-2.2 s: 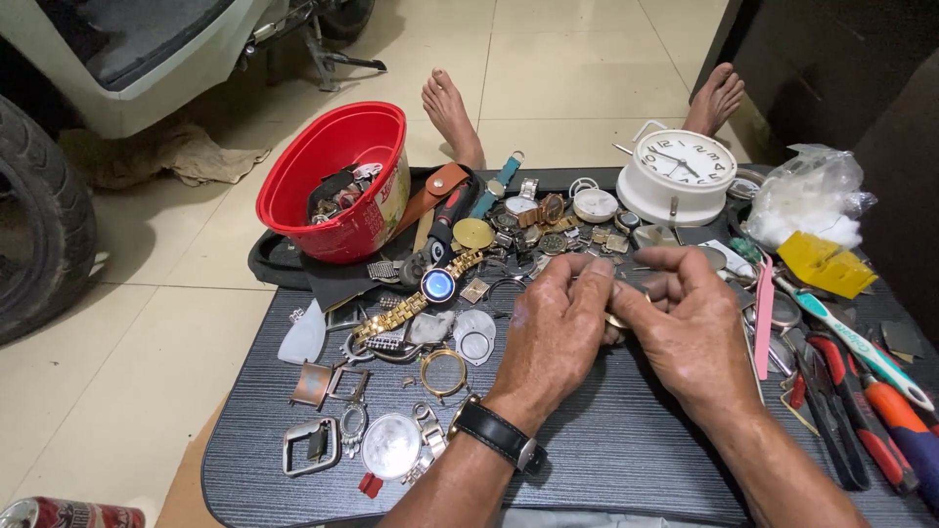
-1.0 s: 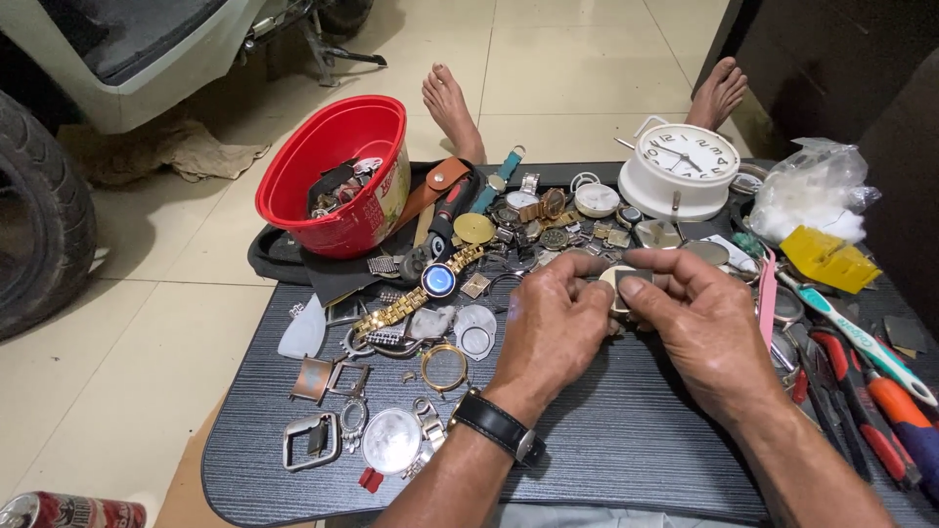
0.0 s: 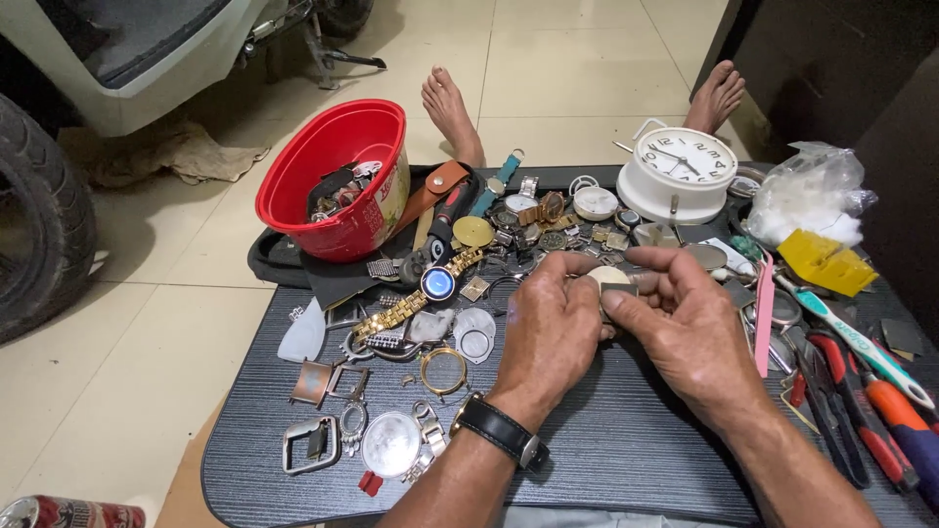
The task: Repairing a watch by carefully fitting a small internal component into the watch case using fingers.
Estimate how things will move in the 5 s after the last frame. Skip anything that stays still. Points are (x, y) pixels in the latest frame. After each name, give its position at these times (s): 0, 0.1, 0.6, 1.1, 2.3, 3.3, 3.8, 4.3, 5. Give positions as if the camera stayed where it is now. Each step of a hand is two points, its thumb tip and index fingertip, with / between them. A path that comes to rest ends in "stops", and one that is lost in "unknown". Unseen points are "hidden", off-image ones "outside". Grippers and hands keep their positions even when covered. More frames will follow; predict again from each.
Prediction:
round pale gold watch dial: (607, 283) (608, 289) (613, 296) (611, 308) (615, 295) (610, 287) (605, 294) (608, 287) (616, 289)
small dark sandpaper piece: (618, 292) (618, 280) (633, 272) (616, 276) hidden (624, 292) hidden hidden hidden
left hand: (586, 287)/(595, 269) (588, 291)/(593, 271) (590, 290)/(599, 275) (590, 286)/(603, 278) (593, 291)/(604, 281) (596, 290)/(598, 273) (591, 287)/(600, 265) (607, 300)/(600, 264) (604, 301)/(602, 275)
right hand: (613, 307)/(630, 256) (619, 297)/(636, 255) (631, 284)/(646, 257) (612, 294)/(620, 272) (630, 277)/(640, 267) (633, 286)/(635, 268) (625, 297)/(635, 257) (631, 278)/(647, 264) (635, 277)/(643, 264)

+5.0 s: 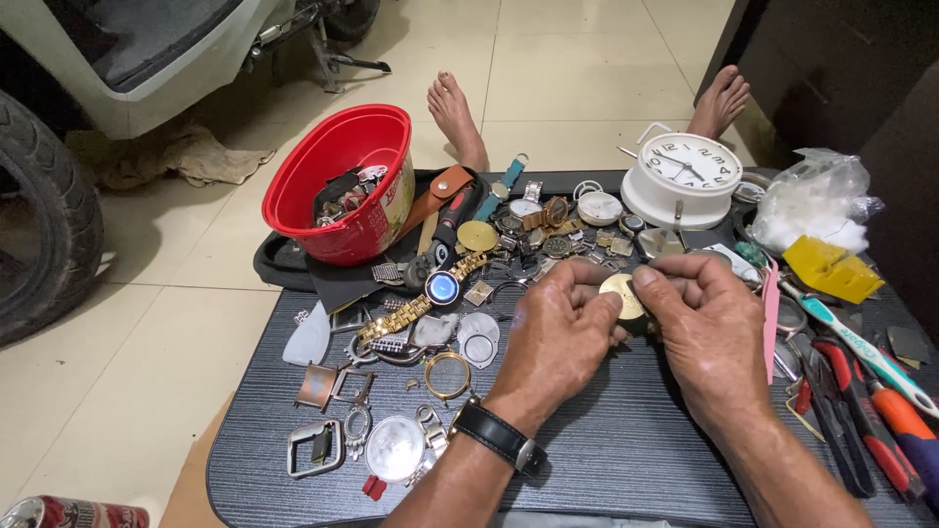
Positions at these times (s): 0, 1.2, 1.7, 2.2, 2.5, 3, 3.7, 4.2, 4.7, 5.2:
round pale gold watch dial: (622, 295) (624, 315) (628, 301) (617, 302) (624, 308) (610, 303) (606, 297) (633, 314) (622, 298) (620, 305)
small dark sandpaper piece: hidden hidden hidden hidden hidden (620, 291) (622, 287) (647, 276) hidden hidden
left hand: (611, 308)/(608, 281) (597, 303)/(601, 269) (614, 310)/(600, 266) (598, 291)/(580, 256) (599, 289)/(591, 260) (586, 295)/(579, 255) (585, 305)/(577, 249) (614, 304)/(591, 266) (611, 301)/(603, 269) (600, 294)/(589, 255)
right hand: (642, 283)/(650, 270) (630, 294)/(633, 275) (645, 277)/(660, 260) (626, 288)/(628, 280) (626, 272)/(641, 271) (615, 299)/(630, 278) (631, 290)/(636, 270) (640, 290)/(649, 264) (641, 284)/(650, 259) (633, 294)/(631, 272)

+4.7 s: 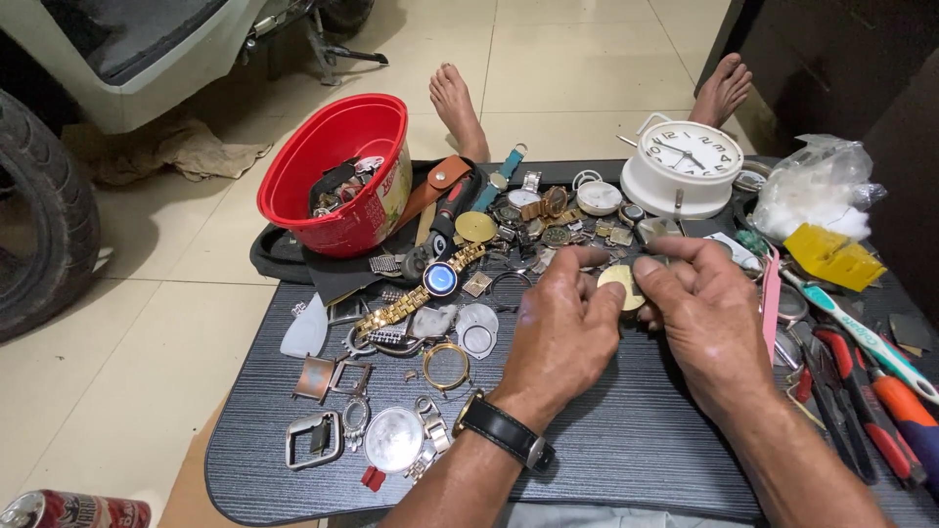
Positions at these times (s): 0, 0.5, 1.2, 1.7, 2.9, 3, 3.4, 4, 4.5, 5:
round pale gold watch dial: (622, 287) (620, 295) (623, 303) (613, 294) (621, 286) (622, 291) (620, 302) (626, 302) (636, 306) (613, 281)
left hand: (612, 289)/(604, 258) (600, 283)/(590, 243) (600, 273)/(592, 246) (589, 277)/(581, 240) (601, 291)/(588, 236) (599, 289)/(590, 238) (590, 285)/(581, 238) (602, 284)/(591, 237) (620, 277)/(601, 238) (598, 283)/(600, 244)
right hand: (642, 273)/(650, 247) (633, 283)/(631, 261) (628, 285)/(629, 259) (635, 293)/(630, 254) (641, 277)/(637, 255) (638, 282)/(633, 261) (631, 291)/(628, 262) (631, 283)/(631, 256) (634, 276)/(633, 260) (654, 259)/(657, 236)

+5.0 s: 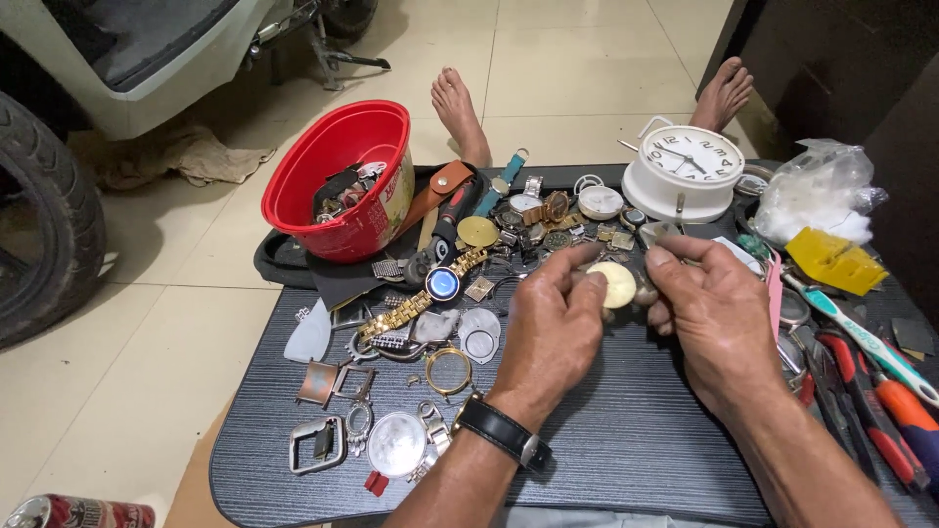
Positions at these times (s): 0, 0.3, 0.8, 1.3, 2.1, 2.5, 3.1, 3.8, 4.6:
round pale gold watch dial: (612, 285) (616, 290) (618, 290) (612, 284) (620, 294) (599, 275) (613, 288) (593, 273) (593, 273)
left hand: (597, 287)/(599, 248) (611, 296)/(608, 273) (610, 292)/(612, 271) (602, 288)/(606, 264) (609, 293)/(608, 272) (588, 280)/(582, 259) (601, 281)/(600, 265) (581, 271)/(577, 260) (588, 273)/(577, 255)
right hand: (653, 262)/(656, 240) (633, 274)/(633, 265) (631, 267)/(630, 290) (638, 267)/(632, 287) (635, 266)/(628, 297) (626, 274)/(624, 305) (629, 270)/(628, 306) (623, 288)/(624, 294) (623, 284)/(625, 297)

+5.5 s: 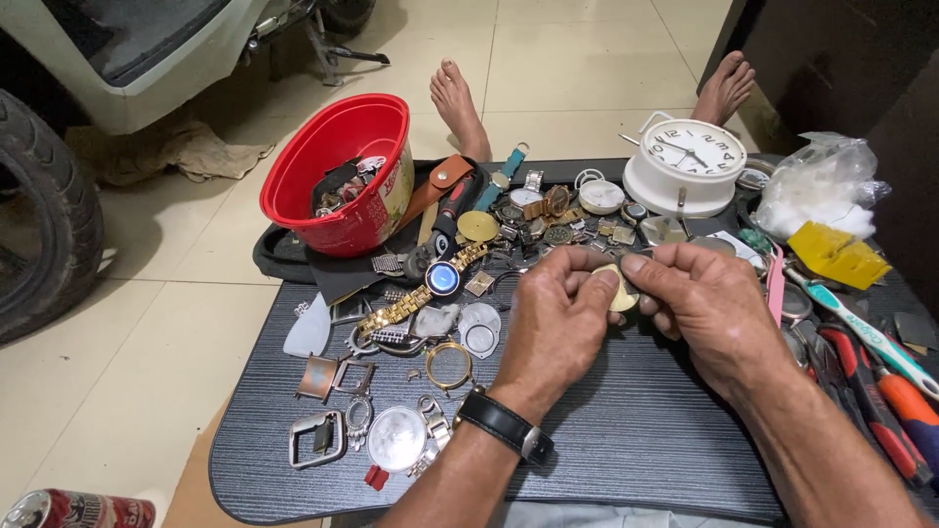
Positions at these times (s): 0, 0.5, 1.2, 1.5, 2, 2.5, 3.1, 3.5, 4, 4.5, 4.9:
round pale gold watch dial: (618, 289) (604, 269) (603, 276) (607, 280) (614, 290) (613, 283) (626, 282) (617, 277) (605, 268) (617, 281) (597, 263)
left hand: (610, 283)/(612, 268) (600, 272)/(588, 255) (595, 269)/(600, 250) (597, 271)/(601, 256) (604, 274)/(605, 262) (602, 275)/(599, 261) (617, 281)/(601, 252) (611, 277)/(614, 260) (598, 267)/(598, 251) (610, 282)/(609, 261) (594, 265)/(590, 249)
right hand: (633, 268)/(633, 278) (629, 272)/(625, 285) (624, 281)/(628, 289) (624, 275)/(623, 286) (622, 269)/(623, 280) (625, 267)/(628, 275) (642, 263)/(642, 260) (637, 260)/(633, 272) (627, 268)/(628, 286) (634, 258)/(634, 274) (625, 268)/(627, 285)

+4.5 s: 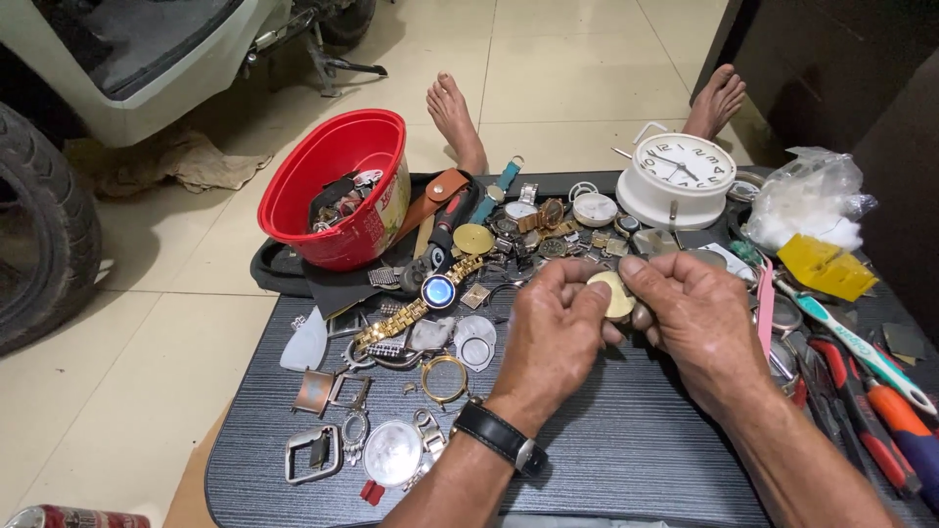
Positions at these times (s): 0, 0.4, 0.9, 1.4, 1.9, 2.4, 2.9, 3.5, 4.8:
round pale gold watch dial: (612, 295) (592, 277) (610, 300) (623, 314) (607, 284) (617, 295) (595, 279) (612, 284) (601, 281)
left hand: (604, 296)/(603, 275) (588, 280)/(584, 263) (594, 286)/(583, 250) (602, 291)/(597, 260) (604, 289)/(602, 269) (611, 295)/(618, 278) (586, 280)/(584, 266) (601, 285)/(603, 269) (582, 273)/(584, 266)
right hand: (628, 272)/(628, 288) (619, 282)/(622, 299) (620, 281)/(621, 297) (621, 278)/(625, 295) (633, 270)/(631, 306) (628, 268)/(629, 300) (624, 274)/(622, 310) (632, 263)/(632, 295) (619, 263)/(621, 298)

